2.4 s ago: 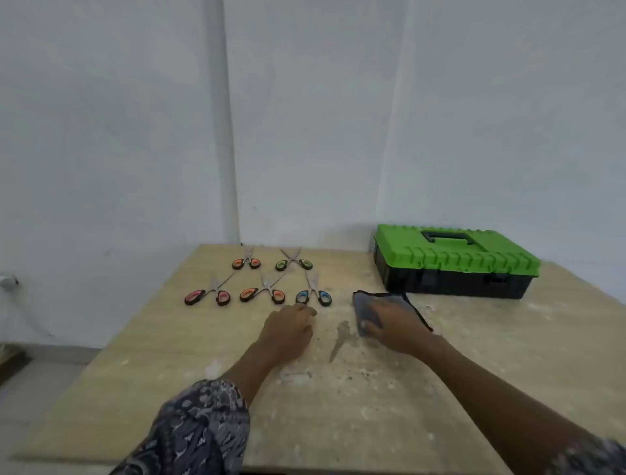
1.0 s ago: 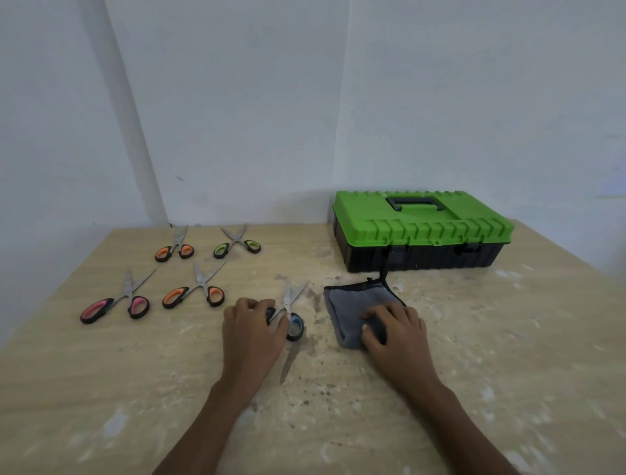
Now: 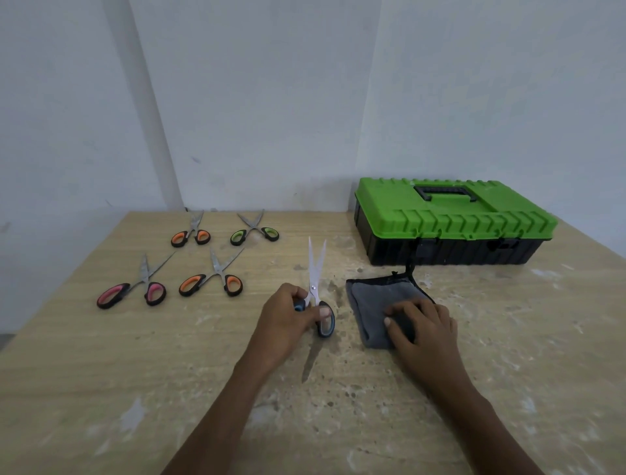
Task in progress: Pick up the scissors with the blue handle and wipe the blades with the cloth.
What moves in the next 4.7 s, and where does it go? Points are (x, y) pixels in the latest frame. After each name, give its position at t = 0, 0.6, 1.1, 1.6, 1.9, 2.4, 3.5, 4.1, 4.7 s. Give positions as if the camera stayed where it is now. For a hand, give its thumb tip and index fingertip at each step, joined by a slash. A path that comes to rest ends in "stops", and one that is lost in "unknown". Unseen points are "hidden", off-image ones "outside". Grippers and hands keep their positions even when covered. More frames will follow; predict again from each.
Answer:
grey cloth with black trim: (387, 309) (397, 309) (384, 292) (384, 300) (379, 282) (377, 288) stops
left hand: (328, 310)/(307, 305) (314, 301)/(308, 291) (316, 301)/(312, 292) (317, 302)/(317, 292) (320, 301)/(314, 291) (320, 303)/(318, 294) (321, 304)/(320, 295) (320, 305)/(322, 298) (319, 303)/(324, 299)
right hand: (389, 323)/(388, 316) (362, 297)/(367, 290) (373, 256)/(383, 275) (365, 277)/(369, 259) (333, 271)/(333, 271) (325, 290)/(321, 284) (342, 276)/(337, 266) (329, 295)/(327, 277) (337, 294)/(333, 274)

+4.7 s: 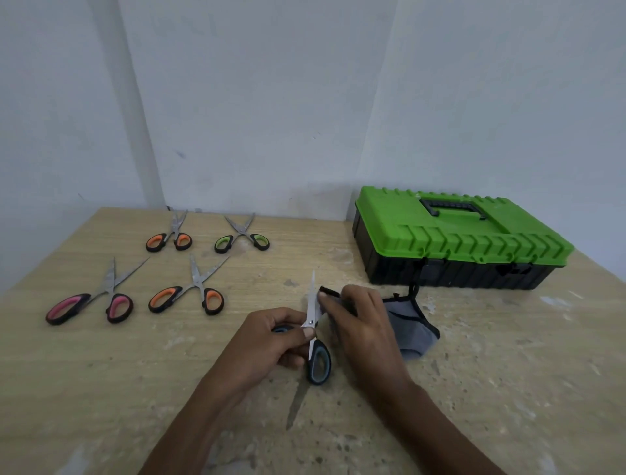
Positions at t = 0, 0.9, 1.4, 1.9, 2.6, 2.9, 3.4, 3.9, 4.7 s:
grey cloth with black trim: (384, 319) (360, 327) (361, 315) (375, 322) (373, 317) (372, 317) (380, 316) (381, 325) (370, 319)
right hand: (331, 318)/(328, 295) (364, 319)/(361, 312) (329, 341)/(318, 312) (351, 313)/(346, 309) (331, 323)/(338, 328) (329, 324)/(335, 330) (373, 302)/(370, 291) (352, 317)/(343, 309) (331, 319)/(321, 308)

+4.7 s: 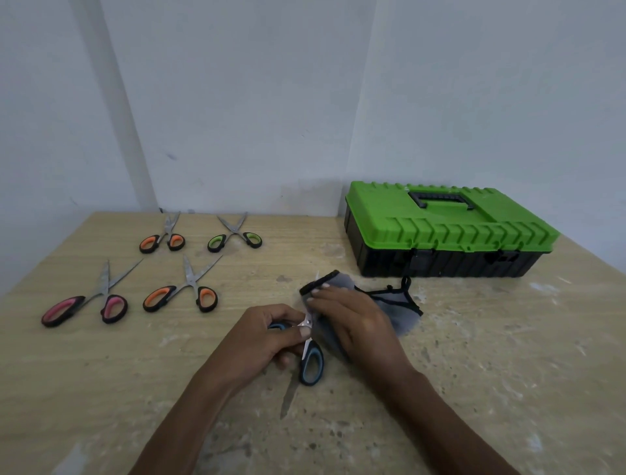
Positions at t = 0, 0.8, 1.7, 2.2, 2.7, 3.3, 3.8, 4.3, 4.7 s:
right hand: (321, 310)/(312, 301) (349, 286)/(336, 269) (348, 302)/(334, 280) (343, 315)/(325, 299) (321, 320)/(309, 310) (326, 313)/(326, 311) (336, 310)/(327, 302) (345, 304)/(338, 296) (366, 291)/(356, 278)

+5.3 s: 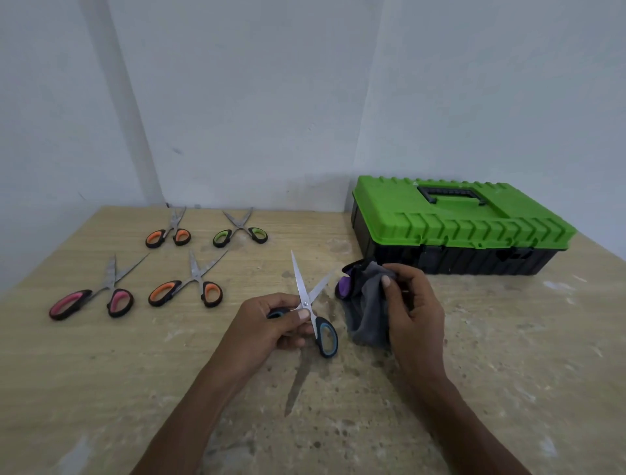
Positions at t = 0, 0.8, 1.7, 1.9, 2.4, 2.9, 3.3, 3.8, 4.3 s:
left hand: (306, 313)/(311, 304) (306, 308)/(308, 303) (308, 316)/(313, 310) (307, 315)/(313, 310) (309, 314)/(315, 309) (311, 320)/(315, 317) (314, 321)/(317, 319) (317, 314)/(305, 304) (316, 320)/(311, 308)
right hand: (389, 281)/(385, 269) (362, 289)/(357, 273) (321, 319)/(314, 307) (374, 284)/(369, 272) (313, 312)/(307, 298) (331, 312)/(322, 296) (369, 286)/(356, 274) (336, 305)/(325, 290) (326, 317)/(314, 305)

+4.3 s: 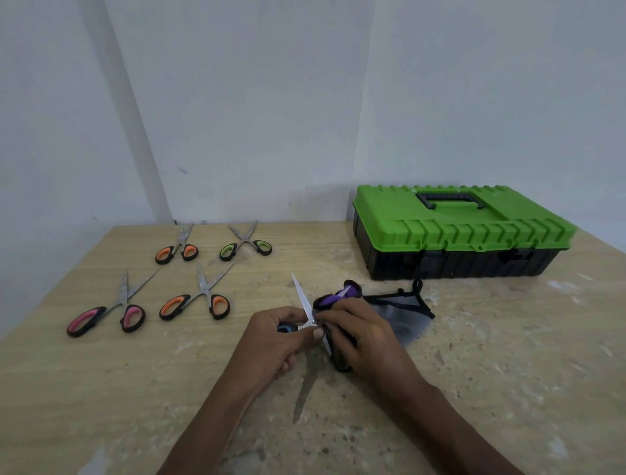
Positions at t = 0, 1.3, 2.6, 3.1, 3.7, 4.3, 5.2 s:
blue-handled scissors: (313, 323) (312, 319) (324, 321) (310, 308) (316, 316) (302, 297) (312, 315)
left hand: (321, 328)/(315, 317) (314, 335)/(325, 313) (313, 336)/(329, 320) (304, 312)/(316, 303) (316, 310)/(321, 303) (311, 306)/(304, 297) (317, 319)/(320, 309)
right hand: (330, 325)/(319, 314) (327, 327)/(318, 312) (356, 301)/(345, 283) (360, 308)/(345, 291) (331, 318)/(321, 295) (348, 311)/(336, 291) (324, 325)/(314, 307)

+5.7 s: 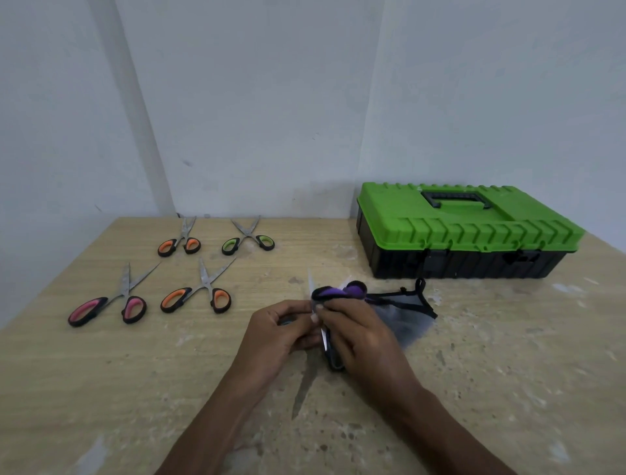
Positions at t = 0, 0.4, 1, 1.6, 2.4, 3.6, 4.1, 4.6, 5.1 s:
grey cloth with black trim: (375, 313) (378, 309) (382, 309) (376, 309) (382, 306) (376, 297) (375, 306) (384, 306) (378, 291)
right hand: (331, 329)/(317, 312) (377, 294)/(368, 277) (356, 303)/(347, 286) (371, 299)/(359, 280) (353, 311)/(339, 291) (402, 280)/(397, 261) (325, 315)/(322, 310) (357, 296)/(351, 293) (405, 269)/(398, 256)

